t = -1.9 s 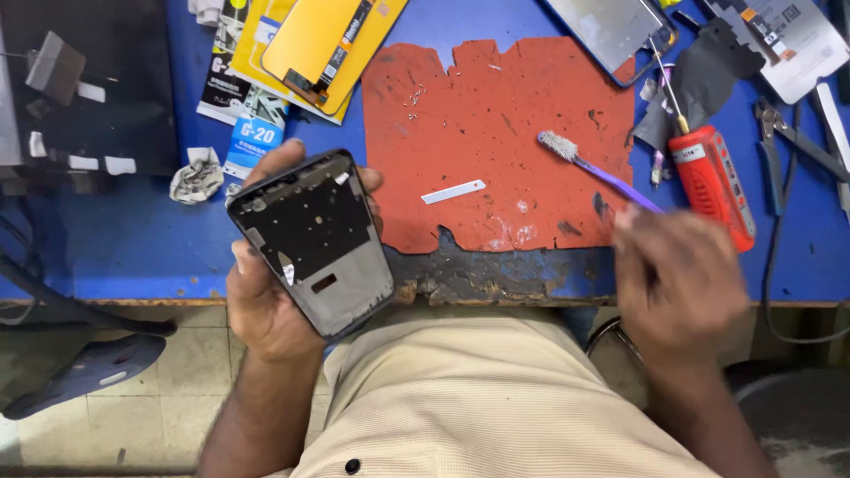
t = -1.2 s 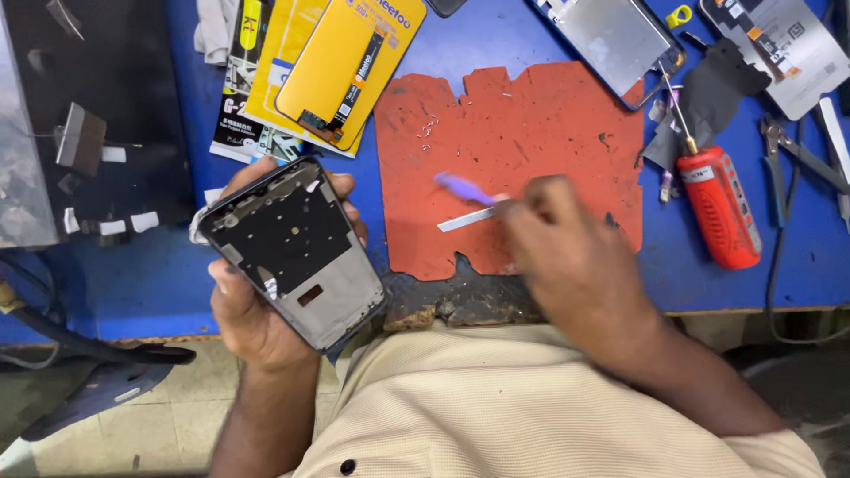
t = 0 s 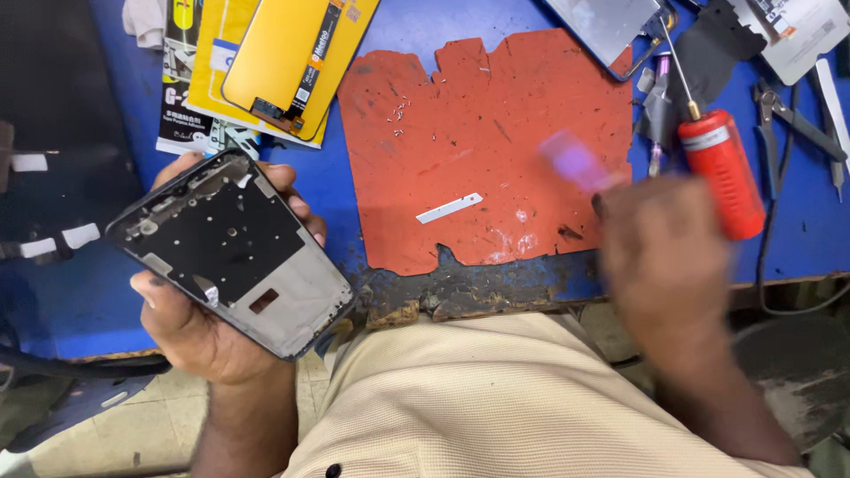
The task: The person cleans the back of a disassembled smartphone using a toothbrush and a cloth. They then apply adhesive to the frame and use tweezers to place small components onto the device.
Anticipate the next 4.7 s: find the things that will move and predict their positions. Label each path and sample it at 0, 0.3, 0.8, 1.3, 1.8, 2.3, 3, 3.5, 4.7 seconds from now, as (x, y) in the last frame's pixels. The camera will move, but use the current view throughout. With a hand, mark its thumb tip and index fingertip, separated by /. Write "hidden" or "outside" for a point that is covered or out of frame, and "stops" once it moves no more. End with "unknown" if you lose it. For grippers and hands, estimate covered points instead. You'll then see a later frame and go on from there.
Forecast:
smartphone frame: (232, 254) (230, 253) (247, 242) (304, 253) (370, 249) (334, 260) (388, 271) (462, 242) (468, 208)
purple toothbrush: (608, 186) (668, 175) (552, 186) (605, 145) stops
small metal blade: (449, 207) (449, 207) (449, 207) (433, 213) (557, 179) (545, 177) stops
white paper with black logos: hidden hidden hidden hidden hidden hidden (404, 192) (414, 180) (368, 199)
blue G-20 glue tube: (236, 138) (236, 138) (236, 138) (236, 138) (236, 138) (236, 138) (236, 138) (236, 138) (177, 140)
left hand: (141, 297)/(199, 190) (128, 295)/(195, 194) (150, 289)/(206, 174) (279, 328)/(185, 175) (362, 312)/(262, 193) (318, 324)/(217, 211) (355, 339)/(284, 238) (438, 302)/(397, 193) (225, 195)/(176, 162)
right hand: (601, 208)/(604, 196) (651, 197)/(652, 200) (572, 196)/(579, 188) (462, 226)/(453, 202) (574, 199)/(581, 187) (739, 33)/(747, 26) (506, 248)/(495, 214) (509, 298)/(519, 224) (465, 263)/(462, 202)

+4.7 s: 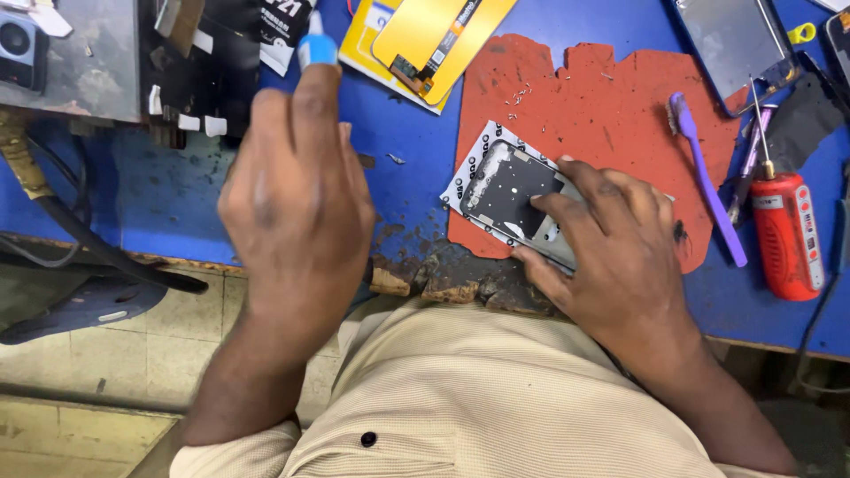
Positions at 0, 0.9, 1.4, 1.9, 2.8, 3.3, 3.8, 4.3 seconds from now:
blue G-20 glue tube: (316, 64) (571, 253) (572, 296) (594, 267) (586, 244) (580, 243) (581, 244) (584, 255)
white glue cap: (315, 24) (575, 164) (529, 220) (493, 266) hidden hidden hidden hidden
left hand: (336, 133)/(316, 85) (559, 349)/(602, 390) (518, 311)/(507, 263) (492, 274)/(479, 256) (486, 252)/(466, 181) (490, 255)/(469, 191) stops
right hand: (527, 260)/(546, 200) (567, 334)/(586, 202) (618, 371)/(593, 282) (620, 276)/(625, 249) (603, 242)/(627, 238) (592, 238)/(617, 233) (596, 240)/(615, 236) (593, 244)/(613, 246)

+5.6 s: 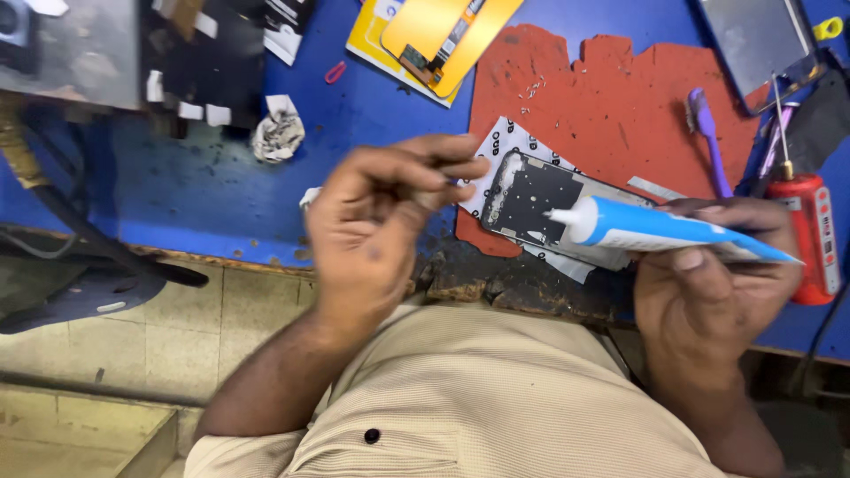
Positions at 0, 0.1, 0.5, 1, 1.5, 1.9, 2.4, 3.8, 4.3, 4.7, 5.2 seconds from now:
blue G-20 glue tube: (664, 230) (651, 226) (619, 218) (614, 219) (614, 222) (592, 257) (405, 164) (344, 169) stops
white glue cap: hidden (445, 184) (482, 203) (486, 211) (486, 214) (468, 251) (432, 170) hidden hidden hidden hidden
metal tweezers: hidden hidden hidden hidden hidden hidden hidden (797, 68) (773, 69) (755, 70) (733, 71)
left hand: (434, 180)/(438, 181) (461, 194)/(474, 167) (475, 211)/(478, 191) (483, 219)/(476, 207) (486, 218)/(478, 207) (500, 279)/(488, 227) (427, 193)/(431, 145) (526, 153)/(565, 111) (582, 101)/(611, 67) (574, 106)/(614, 68) (590, 76)/(630, 28)
right hand: (689, 247)/(711, 234) (680, 243)/(695, 223) (645, 230)/(645, 211) (639, 230)/(637, 205) (637, 231)/(635, 206) (611, 259)/(617, 228) outside outside unknown

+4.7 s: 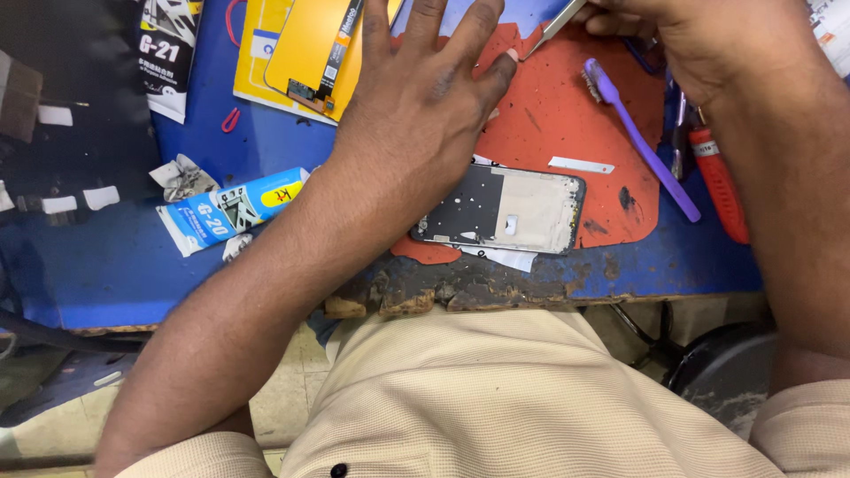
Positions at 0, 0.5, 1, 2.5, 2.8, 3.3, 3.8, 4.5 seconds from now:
metal tweezers: (636, 31) (617, 36) (623, 160) (598, 166) (582, 163) (560, 173) (669, 121) (526, 120)
left hand: (467, 104)/(496, 60) (436, 81)/(453, 30) (363, 212)/(356, 197) (441, 237)/(445, 183) (443, 253)/(420, 177) (439, 262)/(421, 181) (384, 238)/(352, 195) (409, 276)/(417, 240)

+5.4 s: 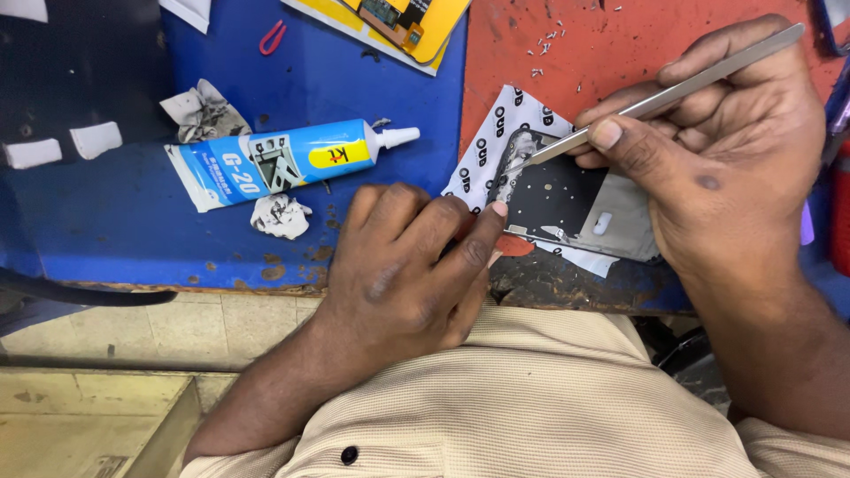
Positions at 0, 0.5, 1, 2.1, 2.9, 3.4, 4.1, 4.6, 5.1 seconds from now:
metal tweezers: (660, 98) (659, 99) (655, 101) (660, 105) (686, 100) (765, 150) (847, 201) (835, 221) (835, 221)
replacement screen with yellow backing: (409, 16) (409, 16) (409, 16) (409, 16) (409, 16) (409, 16) (409, 16) outside outside
left hand: (479, 261)/(499, 213) (477, 262)/(503, 207) (478, 260)/(498, 198) (481, 256)/(501, 198) (481, 261)/(496, 222) (404, 250)/(429, 225) (421, 117)/(385, 61) (402, 23)/outside (655, 305)/(653, 139)
right hand: (612, 114)/(684, 67) (610, 118)/(682, 71) (610, 118)/(680, 75) (603, 123)/(690, 76) (624, 118)/(712, 73) (727, 207)/(787, 190) (734, 167)/(779, 140) (812, 186)/outside (799, 372)/outside

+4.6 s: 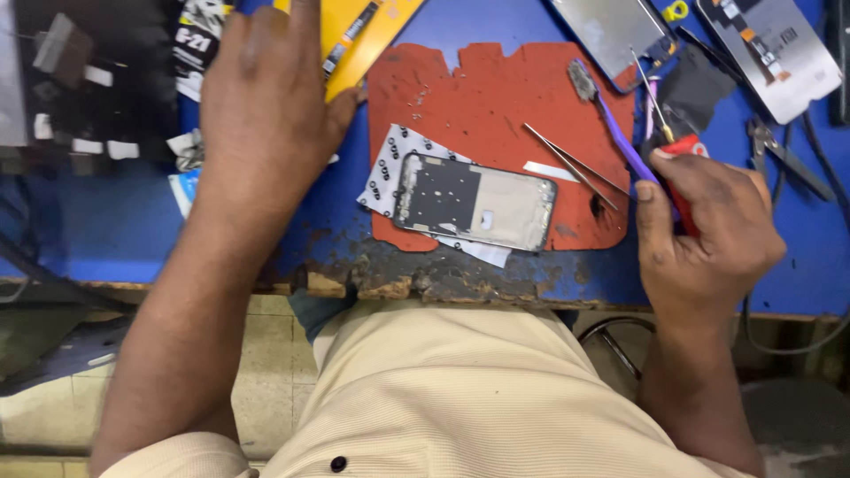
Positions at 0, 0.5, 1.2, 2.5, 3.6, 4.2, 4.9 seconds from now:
white paper with black logos: (397, 166) (397, 166) (397, 166) (416, 157) (484, 121) (482, 127) (479, 135)
replacement screen with yellow backing: (359, 33) (620, 128) (736, 174) (500, 201) (487, 201) (487, 202) (473, 204)
left hand: (351, 104)/outside (504, 249)/(437, 126) (429, 255)/(435, 140) (423, 241)/(394, 115) (442, 227)/(427, 120) (447, 193)/(456, 155) (425, 191)/(439, 150)
right hand: (646, 185)/(660, 165) (592, 276)/(623, 155) (672, 262)/(700, 143) (477, 264)/(491, 181) (484, 248)/(480, 188) (478, 254)/(484, 195) (591, 228)/(542, 196)

